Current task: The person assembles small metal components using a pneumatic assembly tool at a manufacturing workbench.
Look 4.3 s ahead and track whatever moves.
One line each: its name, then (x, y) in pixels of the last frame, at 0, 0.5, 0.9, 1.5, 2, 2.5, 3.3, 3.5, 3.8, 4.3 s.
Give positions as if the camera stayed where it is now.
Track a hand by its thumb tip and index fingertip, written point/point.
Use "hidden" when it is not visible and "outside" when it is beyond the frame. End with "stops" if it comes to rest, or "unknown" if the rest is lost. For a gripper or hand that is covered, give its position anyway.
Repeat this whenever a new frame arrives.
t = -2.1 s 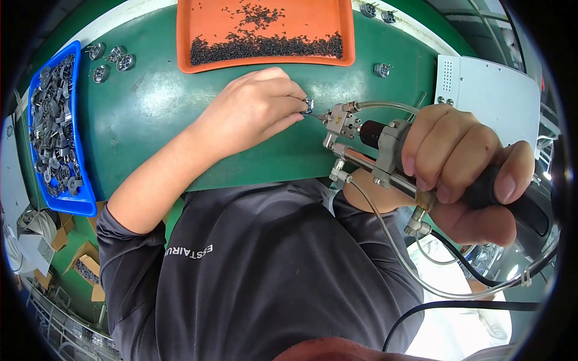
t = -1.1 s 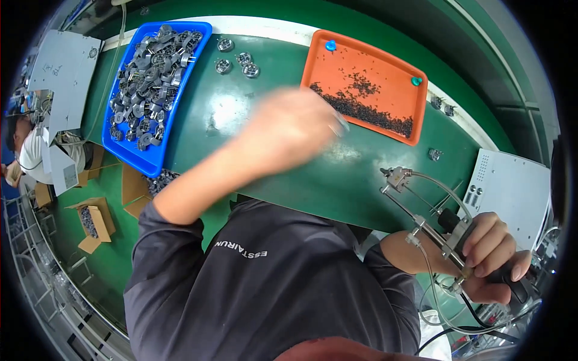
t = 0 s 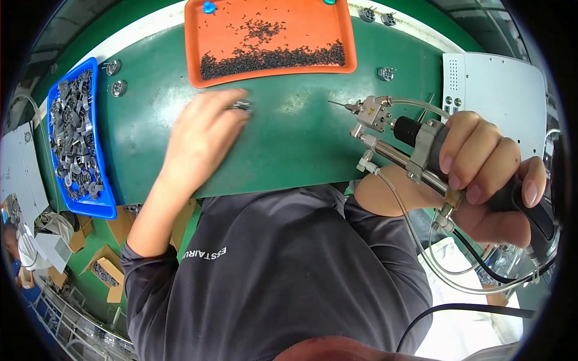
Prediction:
pneumatic screwdriver: (448, 157) (446, 158) (438, 152) (428, 153) (424, 147) (450, 171) (407, 155) (402, 148) (409, 177) (459, 175)
small round metal component: (242, 106) (307, 117) (308, 114) (313, 113) (315, 112) (314, 113) (314, 113) (313, 110) (319, 113) (81, 102)
small round metal component: (177, 82) (236, 100) (283, 118) stops
left hand: (239, 125)/(239, 115) (302, 126)/(309, 110) (297, 125)/(309, 104) (303, 125)/(306, 115) (307, 123)/(309, 112) (303, 124)/(308, 114) (304, 123)/(308, 113) (303, 120)/(308, 109) (307, 125)/(311, 117) (101, 80)/(91, 75)
right hand: (510, 262)/(526, 207) (508, 262)/(522, 203) (504, 262)/(518, 202) (496, 260)/(508, 195) (493, 249)/(497, 186) (529, 258)/(538, 219) (493, 255)/(496, 194) (489, 245)/(485, 180) (429, 245)/(458, 184) (511, 252)/(529, 201)

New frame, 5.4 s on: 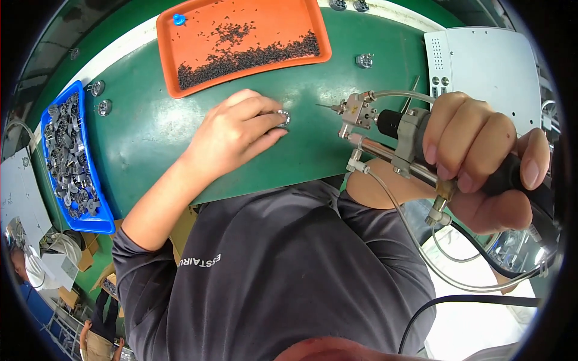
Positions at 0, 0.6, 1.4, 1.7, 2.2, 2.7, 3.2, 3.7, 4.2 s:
pneumatic screwdriver: (433, 146) (400, 136) (409, 144) (436, 143) (408, 146) (383, 144) (382, 172) (443, 148) (441, 149)
small round metal component: (282, 118) (294, 115) (291, 116) (293, 112) (294, 112) (291, 111) (289, 113) hidden hidden
small round metal component: (74, 54) (74, 54) (74, 54) (74, 54) (74, 54) (74, 54) (74, 54) (74, 54) (96, 27)
left hand: (277, 131)/(279, 120) (292, 127)/(292, 115) (288, 128)/(291, 117) (290, 124)/(292, 112) (290, 123)/(292, 112) (289, 123)/(291, 111) (291, 126)/(292, 118) (62, 132)/(57, 134) (122, 22)/(122, 12)
right hand: (513, 246)/(530, 186) (506, 236)/(509, 163) (454, 182)/(467, 123) (537, 215)/(540, 164) (511, 240)/(513, 175) (475, 237)/(473, 164) (348, 212)/(406, 149) (507, 228)/(520, 170) (509, 227)/(522, 171)

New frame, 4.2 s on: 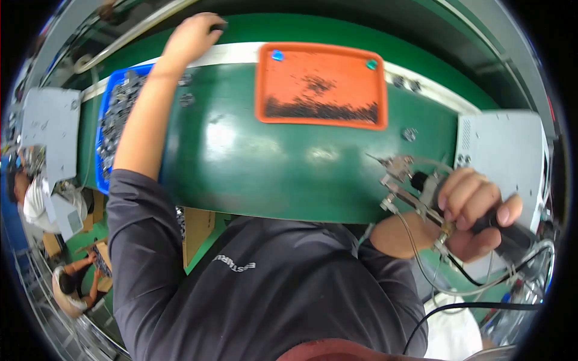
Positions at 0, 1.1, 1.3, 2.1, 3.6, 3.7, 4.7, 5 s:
pneumatic screwdriver: (452, 200) (432, 186) (431, 183) (450, 197) (418, 191) (414, 192) (447, 196) (451, 195)
small round metal component: (218, 26) (354, 163) (353, 162) (349, 163) (354, 161) (351, 161) hidden hidden
left hand: (218, 29)/(220, 20) (344, 171)/(348, 163) (344, 171)/(347, 162) (340, 171)/(345, 163) (341, 169)/(346, 162) (341, 170)/(345, 163) (198, 87)/(188, 75) (227, 117)/(233, 106)
right hand: (492, 250)/(502, 214) (488, 249)/(488, 198) (489, 246)/(488, 196) (514, 241)/(513, 204) (416, 221)/(443, 189) (414, 224)/(442, 192) (491, 243)/(501, 209) (492, 254)/(506, 217)

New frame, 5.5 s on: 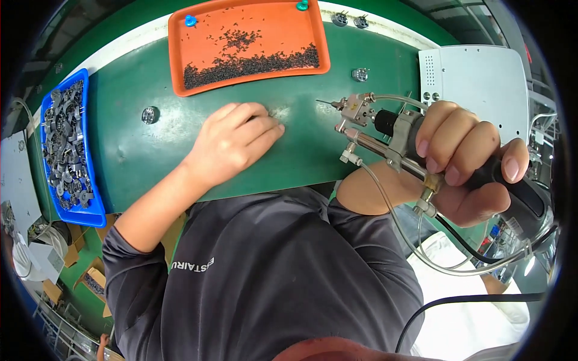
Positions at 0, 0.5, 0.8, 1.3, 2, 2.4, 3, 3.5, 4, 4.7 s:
pneumatic screwdriver: (426, 144) (417, 140) (390, 131) (381, 129) (374, 117) (425, 143) (374, 135) (354, 127) (428, 162) (414, 136)
small round metal component: hidden (283, 111) (288, 115) (289, 116) (289, 114) (287, 115) (287, 115) (289, 112) (226, 97) hidden
left hand: (263, 140)/(276, 127) (274, 128)/(279, 117) (277, 127)/(281, 117) (281, 128)/(283, 118) (283, 130)/(285, 120) (281, 127)/(281, 116) (280, 128)/(283, 115) (282, 124)/(283, 112) (215, 117)/(213, 108) (162, 126)/(153, 118)
right hand: (501, 225)/(515, 177) (496, 233)/(511, 171) (493, 244)/(506, 176) (484, 209)/(475, 136) (431, 163)/(434, 104) (529, 216)/(527, 174) (486, 219)/(478, 151) (424, 245)/(429, 171) (499, 235)/(514, 194) (498, 223)/(515, 164)

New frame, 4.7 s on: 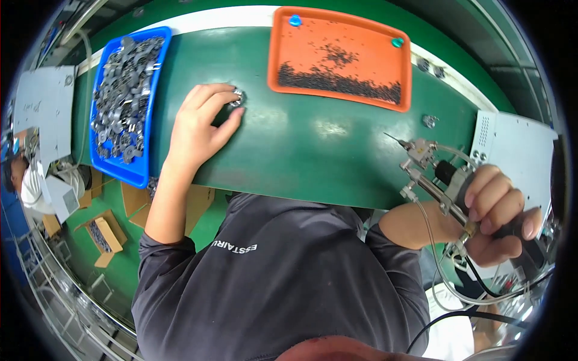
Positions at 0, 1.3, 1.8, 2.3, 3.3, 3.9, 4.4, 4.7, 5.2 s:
pneumatic screwdriver: (470, 194) (455, 181) (451, 181) (452, 182) (454, 160) (472, 192) (452, 187) (451, 187) (451, 182)
small round metal component: (236, 98) (363, 141) (363, 141) (363, 141) (363, 141) (373, 141) stops
left hand: (240, 111)/(234, 99) (349, 149)/(356, 141) (349, 149)/(356, 141) unknown
right hand: (508, 273)/(530, 232) (502, 263)/(514, 214) (500, 261)/(510, 214) (504, 260)/(515, 216) (482, 152)/(497, 137) (526, 244)/(535, 214) (501, 254)/(515, 223) (496, 259)/(511, 229) (494, 245)/(510, 211)

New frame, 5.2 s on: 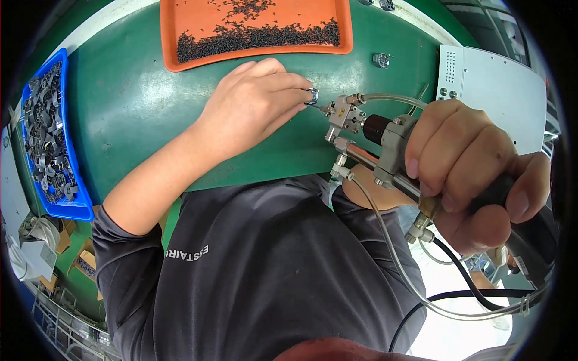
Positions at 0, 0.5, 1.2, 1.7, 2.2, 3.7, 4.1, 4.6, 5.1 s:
pneumatic screwdriver: (426, 158) (474, 210) (475, 182) (469, 162) (441, 168) (460, 178) (458, 165) (438, 175) (472, 190)
small round metal component: (312, 96) (249, 82) hidden hidden hidden hidden hidden hidden hidden
small round metal component: outside outside outside (273, 18) (303, 108) (304, 108) (305, 106) (302, 98) (302, 98)
left hand: (297, 107)/(303, 96) (223, 101)/(225, 90) outside (252, 26)/(258, 13) (293, 118)/(295, 107) (294, 117)/(294, 108) (293, 114)/(299, 103) (299, 121)/(304, 105) (248, 2)/outside
right hand: (491, 256)/(519, 216) (511, 269)/(541, 246) (504, 275)/(538, 227) (520, 259)/(546, 207) (499, 277)/(519, 220) (515, 256)/(529, 197) (525, 261)/(537, 222) (499, 286)/(519, 241) (498, 284)/(519, 237)

